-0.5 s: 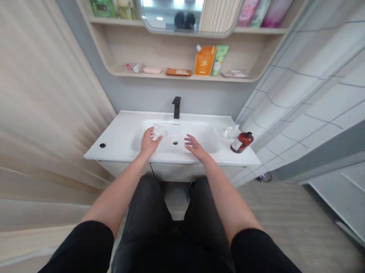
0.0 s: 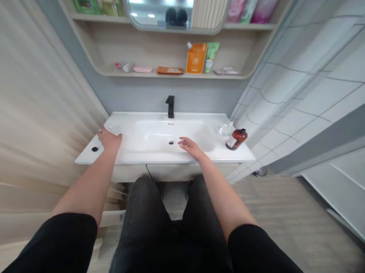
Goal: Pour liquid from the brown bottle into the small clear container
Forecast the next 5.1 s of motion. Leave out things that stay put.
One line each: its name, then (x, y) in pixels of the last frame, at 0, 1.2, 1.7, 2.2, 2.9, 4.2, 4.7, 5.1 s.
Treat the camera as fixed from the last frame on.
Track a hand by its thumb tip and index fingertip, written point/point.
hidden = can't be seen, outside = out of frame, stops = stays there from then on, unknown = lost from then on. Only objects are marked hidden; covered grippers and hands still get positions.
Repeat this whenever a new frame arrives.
small clear square bottle: (224, 130) (224, 130) (206, 128) (171, 159) (180, 184) (180, 187) (179, 187) (179, 183)
white pump top: (230, 124) (230, 124) (210, 120) (175, 149) (178, 174) (180, 180) (180, 178) (173, 171)
left hand: (121, 133)/(105, 125) (160, 148)/(159, 146) (160, 149)/(160, 143) (178, 168)/(168, 149) (183, 181)/(180, 158) (175, 200)/(175, 165) (181, 188)/(178, 164) (179, 178)/(179, 164)

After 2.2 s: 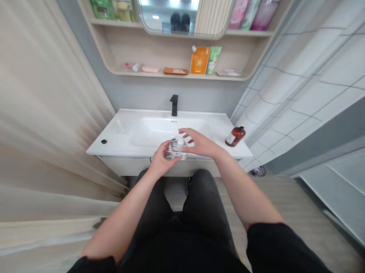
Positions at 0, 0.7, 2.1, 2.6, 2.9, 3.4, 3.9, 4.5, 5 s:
small clear square bottle: (176, 150) (184, 172) (184, 175) (183, 174) (183, 171) (184, 168) (185, 162) (186, 155) (175, 150)
white pump top: (180, 141) (183, 161) (184, 165) (184, 164) (178, 157) (175, 150) (142, 145) (119, 141) (119, 141)
left hand: (182, 158)/(173, 141) (186, 166)/(184, 148) (180, 179)/(180, 152) (185, 171)/(182, 152) (183, 162)/(184, 150) (178, 156)/(174, 144) unknown
right hand: (178, 151)/(175, 135) (177, 179)/(181, 160) (176, 183)/(182, 162) (176, 182)/(182, 161) (175, 180)/(182, 161) (177, 177)/(183, 160) (180, 171)/(185, 157) (180, 162)/(185, 150) (179, 155)/(182, 138)

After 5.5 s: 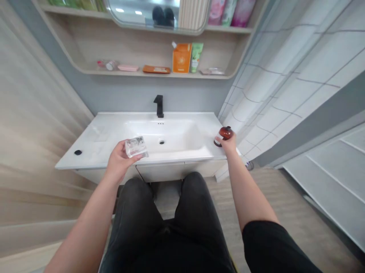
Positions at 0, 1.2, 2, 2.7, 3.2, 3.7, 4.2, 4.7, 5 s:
small clear square bottle: (136, 147) (153, 134) (153, 136) (153, 136) (154, 136) (153, 137) (153, 137) (152, 135) (153, 133)
brown bottle with white label: (224, 136) (168, 138) (168, 140) (168, 141) (167, 141) (167, 142) (167, 141) (167, 140) (168, 138)
left hand: (144, 155)/(133, 142) (155, 140)/(152, 129) (157, 142)/(155, 130) (157, 142)/(156, 130) (157, 143)/(156, 131) (157, 143)/(156, 131) (158, 143)/(156, 131) (157, 140)/(155, 129) (157, 139)/(156, 126)
right hand: (217, 137)/(229, 132) (165, 145)/(167, 136) (167, 148)/(167, 139) (167, 149)/(168, 140) (167, 149)/(168, 141) (168, 150)/(168, 141) (168, 149)/(168, 140) (167, 147)/(167, 137) (167, 145)/(167, 133)

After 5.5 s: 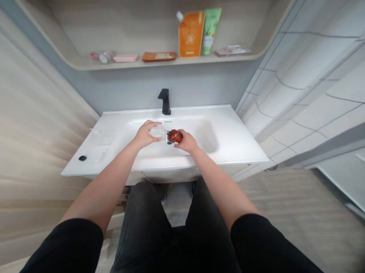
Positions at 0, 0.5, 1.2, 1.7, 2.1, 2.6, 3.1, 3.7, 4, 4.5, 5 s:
small clear square bottle: (157, 133) (158, 131) (158, 129) (159, 129) (158, 130) (158, 131) (158, 130) (158, 129) (159, 127) (162, 126) (165, 124)
left hand: (163, 139)/(161, 124) (164, 138)/(162, 122) (163, 137)/(163, 121) (162, 138)/(163, 121) (162, 138)/(163, 122) (162, 138)/(163, 122) (162, 138)/(164, 122) (162, 137)/(166, 121) (162, 136)/(167, 121) (163, 134)/(170, 120) (162, 129)/(175, 119)

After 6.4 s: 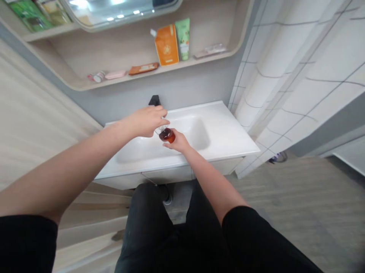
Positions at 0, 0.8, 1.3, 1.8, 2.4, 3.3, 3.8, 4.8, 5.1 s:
small clear square bottle: (160, 127) (143, 137) (149, 141) (150, 142) (168, 153) (174, 146) (174, 150) stops
white pump top: (106, 161) (106, 161) (106, 161) (106, 161) (106, 161) (108, 160) (156, 144) (168, 147) (169, 148)
brown bottle with white label: (168, 136) (169, 136) (203, 127) (230, 129) stops
left hand: (155, 130)/(168, 126) (148, 142)/(137, 138) (151, 146)/(141, 141) (153, 146)/(143, 140) (171, 161)/(161, 143) (114, 162)/(114, 159) (158, 147)/(158, 143) (170, 153)/(174, 146) (168, 153)/(172, 148)
right hand: (163, 145)/(166, 132) (164, 145)/(168, 132) (194, 133)/(202, 121) (221, 129)/(230, 119) (171, 160)/(172, 142) (171, 151)/(175, 141) (169, 159)/(171, 145) (169, 161)/(168, 146) (169, 161)/(168, 147)

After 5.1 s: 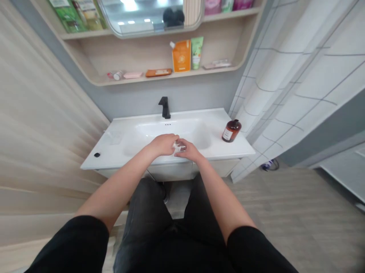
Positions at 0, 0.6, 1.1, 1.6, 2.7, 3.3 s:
small clear square bottle: (179, 148) (179, 149) (179, 148) (178, 151) (109, 148) (113, 146)
white pump top: (175, 144) (176, 144) (176, 144) (175, 143) (104, 146) (107, 142)
left hand: (174, 148)/(178, 144) (178, 148)/(179, 142) (176, 148)/(178, 144) (178, 145)/(176, 145) (114, 149)/(102, 147) (103, 155)/(95, 148)
right hand: (175, 156)/(175, 143) (174, 156)/(175, 143) (174, 156)/(175, 143) (174, 156)/(174, 143) (221, 139)/(224, 142) (222, 136)/(244, 125)

